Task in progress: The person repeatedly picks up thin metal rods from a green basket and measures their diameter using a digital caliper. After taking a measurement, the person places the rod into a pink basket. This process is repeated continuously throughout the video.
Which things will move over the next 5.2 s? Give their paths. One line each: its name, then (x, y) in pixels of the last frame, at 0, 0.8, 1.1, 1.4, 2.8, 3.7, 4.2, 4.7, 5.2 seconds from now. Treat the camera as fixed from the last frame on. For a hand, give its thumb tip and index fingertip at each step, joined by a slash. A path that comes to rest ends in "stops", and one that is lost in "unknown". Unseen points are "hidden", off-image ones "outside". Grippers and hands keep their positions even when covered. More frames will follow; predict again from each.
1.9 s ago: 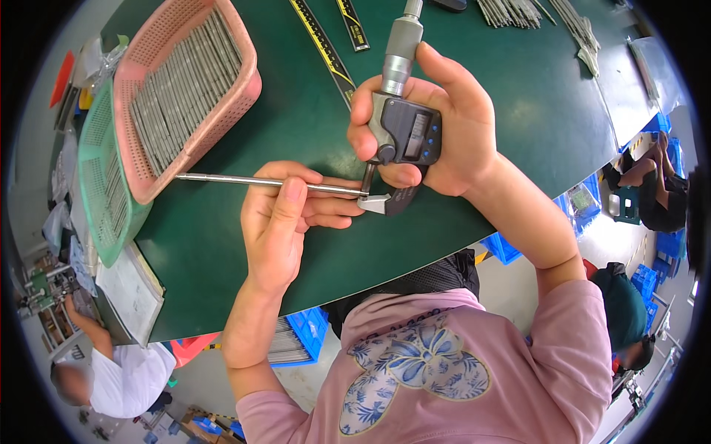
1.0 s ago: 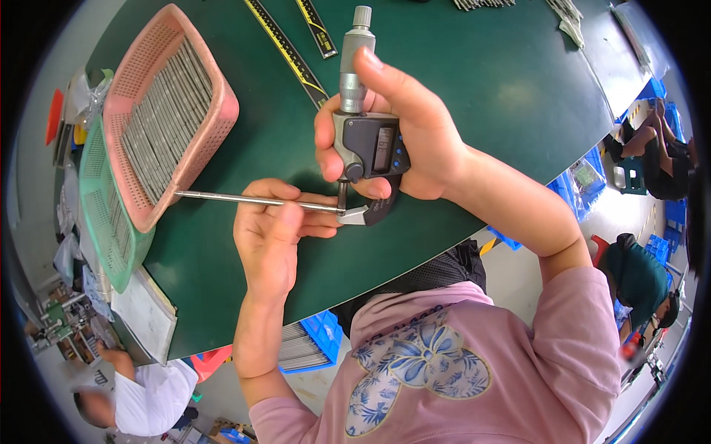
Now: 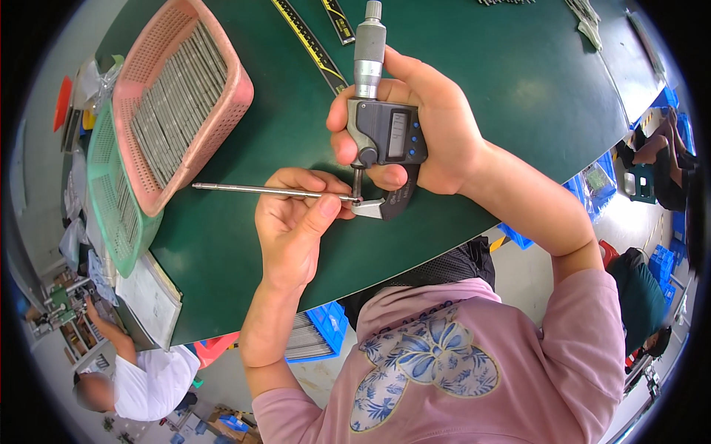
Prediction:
digital micrometer: (379, 124) (373, 127) (375, 128) (377, 130) (372, 133) outside (610, 24) (602, 69) (505, 37)
thin metal rod: (277, 191) (279, 195) (278, 203) (281, 205) (271, 208) hidden hidden hidden hidden
left hand: (331, 199)/(321, 181) (331, 196)/(325, 188) (333, 208)/(322, 191) (343, 216)/(331, 194) (322, 209)/(317, 201) (136, 192)/(126, 182) (165, 105)/(162, 99) (181, 48)/(177, 56) (205, 101)/(203, 99)
right hand: (389, 44)/(337, 125) (382, 41)/(334, 132) (382, 45)/(335, 130) (373, 43)/(341, 139) (377, 48)/(334, 143) outside (600, 23)/(601, 21) (588, 84)/(591, 74) (480, 55)/(477, 34)

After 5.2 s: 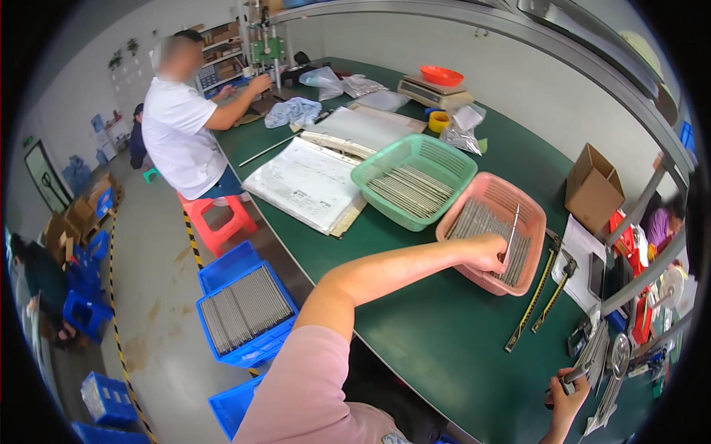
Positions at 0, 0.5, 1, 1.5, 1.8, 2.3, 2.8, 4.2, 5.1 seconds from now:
digital micrometer: (568, 384) (544, 355) (531, 359) (531, 359) (530, 359) (532, 358) (526, 357) stops
thin metal rod: (511, 239) (496, 292) (492, 316) (491, 320) (490, 321) (491, 324) (486, 325) stops
left hand: (505, 266)/(502, 262) (507, 312)/(507, 314) (497, 332)/(495, 335) (496, 335)/(494, 338) (493, 335)/(492, 339) (494, 337)/(493, 337) (489, 349)/(489, 340) (485, 357)/(487, 347) (482, 361)/(485, 346)
right hand: (555, 381)/(563, 375) (577, 343)/(547, 340) (556, 347)/(530, 344) (560, 345)/(527, 343) (560, 346)/(528, 343) (562, 345)/(526, 342) (555, 344)/(522, 341) stops

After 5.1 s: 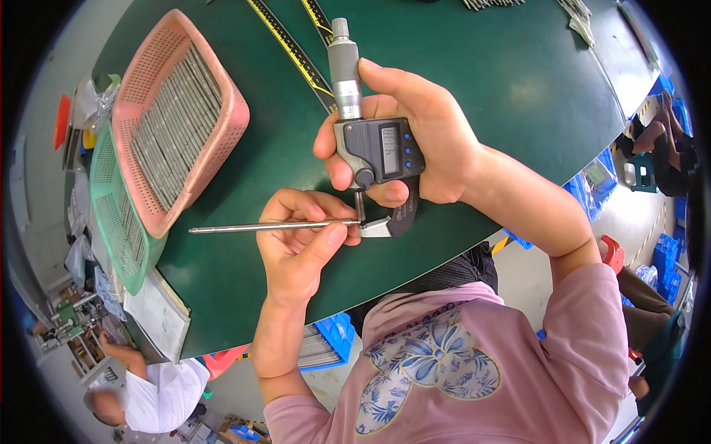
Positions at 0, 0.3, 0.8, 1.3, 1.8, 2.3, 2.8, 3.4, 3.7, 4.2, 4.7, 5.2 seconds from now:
digital micrometer: (369, 142) (371, 142) (374, 130) (385, 93) (384, 93) (355, 144) (384, 128) (385, 135) (380, 141) (376, 138) stops
thin metal rod: (274, 226) (278, 228) (253, 215) (320, 207) (310, 215) (259, 215) (271, 212) (281, 211) stops
left hand: (341, 229)/(315, 214) (340, 230)/(317, 217) (307, 242)/(299, 218) (329, 273)/(349, 237) (283, 273)/(319, 195) (306, 196)/(302, 187) (325, 205)/(319, 195) (335, 214)/(325, 199) (336, 214)/(325, 201) (334, 215)/(322, 200) (342, 220)/(322, 202) (353, 227)/(336, 209)
right hand: (369, 60)/(329, 153) (362, 60)/(333, 155) (360, 72)/(331, 135) (346, 124)/(348, 111) (342, 121)/(347, 104) (330, 187)/(328, 164) (390, 47)/(344, 130) (390, 48)/(338, 138) (383, 46)/(338, 145) (375, 44)/(334, 137) (374, 42)/(339, 144) (362, 60)/(341, 152)

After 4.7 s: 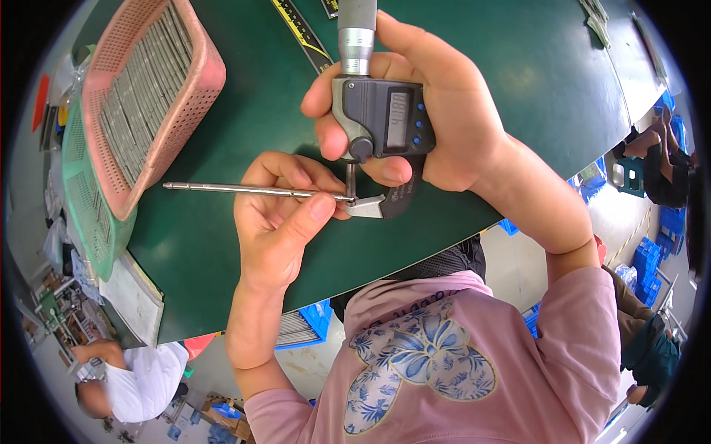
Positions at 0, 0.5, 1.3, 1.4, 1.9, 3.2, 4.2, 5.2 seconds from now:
digital micrometer: (374, 107) (373, 105) (377, 107) (380, 105) (376, 109) (376, 109) (367, 108) (395, 85)
thin metal rod: (259, 190) (258, 193) (256, 194) (258, 191) (258, 196) (257, 205) (248, 201) hidden
left hand: (327, 200)/(304, 179) (340, 208)/(320, 187) (331, 204)/(315, 184) (327, 202)/(315, 183) (327, 203)/(308, 184) (334, 208)/(308, 190) (309, 190)/(312, 183) (102, 202)/(100, 190)
right hand: outside/(330, 108) (368, 8)/(331, 119) outside/(349, 116) outside/(350, 115) outside/(339, 116) (394, 2)/(340, 117) (372, 20)/(324, 111) (414, 18)/(358, 74)

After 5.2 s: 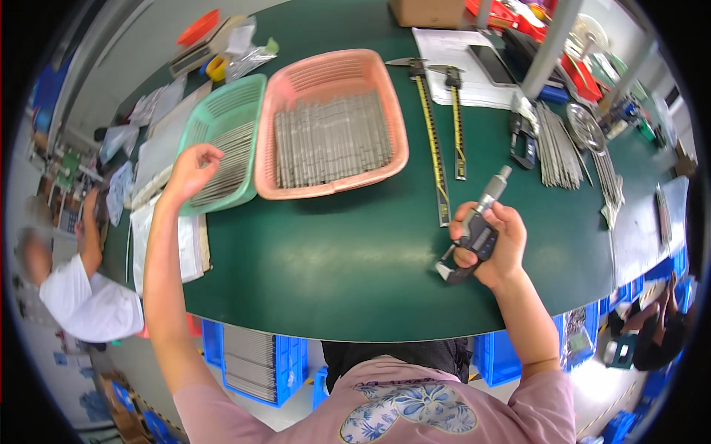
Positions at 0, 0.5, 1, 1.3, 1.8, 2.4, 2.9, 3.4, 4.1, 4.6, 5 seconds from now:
digital micrometer: (477, 229) (458, 221) (434, 218) (439, 213) (453, 216) (472, 224) (479, 229) (476, 230) (474, 230) (468, 233) (469, 233)
thin metal rod: hidden hidden hidden hidden (319, 111) (367, 192) (388, 228) (388, 230) (388, 234) (382, 241) (381, 244)
left hand: (218, 163)/(222, 154) (353, 87)/(353, 82) (362, 87)/(358, 79) (346, 86)/(343, 78) (323, 88)/(321, 70) (393, 198)/(397, 192) (397, 233)/(402, 231) unknown
right hand: (499, 199)/(463, 215) (463, 202)/(434, 212) (443, 193)/(417, 208) (449, 189)/(423, 203) (463, 193)/(437, 205) (504, 186)/(456, 208) (505, 190)/(461, 215) (505, 189)/(460, 219) (501, 189)/(452, 221) (491, 193)/(449, 223) (498, 187)/(455, 226)

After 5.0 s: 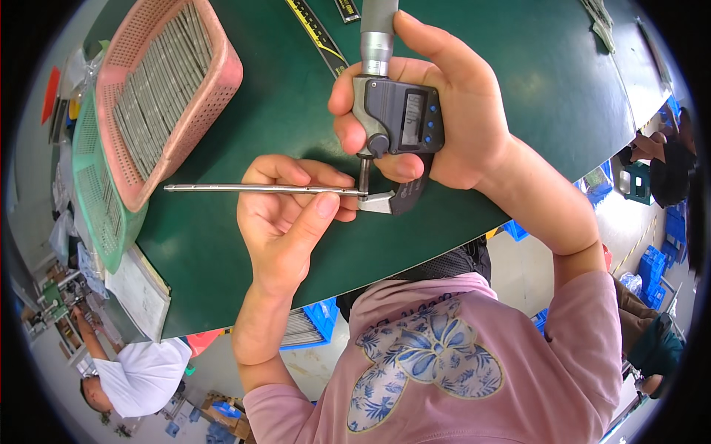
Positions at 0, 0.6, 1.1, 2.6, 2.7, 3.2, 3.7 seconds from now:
left hand: (329, 195)/(302, 173) (340, 197)/(320, 179) (347, 212)/(323, 189) (344, 195)/(327, 183) (344, 195)/(327, 183) (347, 206)/(322, 187) (344, 207)/(324, 185)
right hand: (415, 3)/(356, 106) (397, 23)/(341, 115) (394, 21)/(347, 120) outside/(362, 120) outside/(361, 120) (407, 1)/(357, 121) (400, 7)/(357, 126)

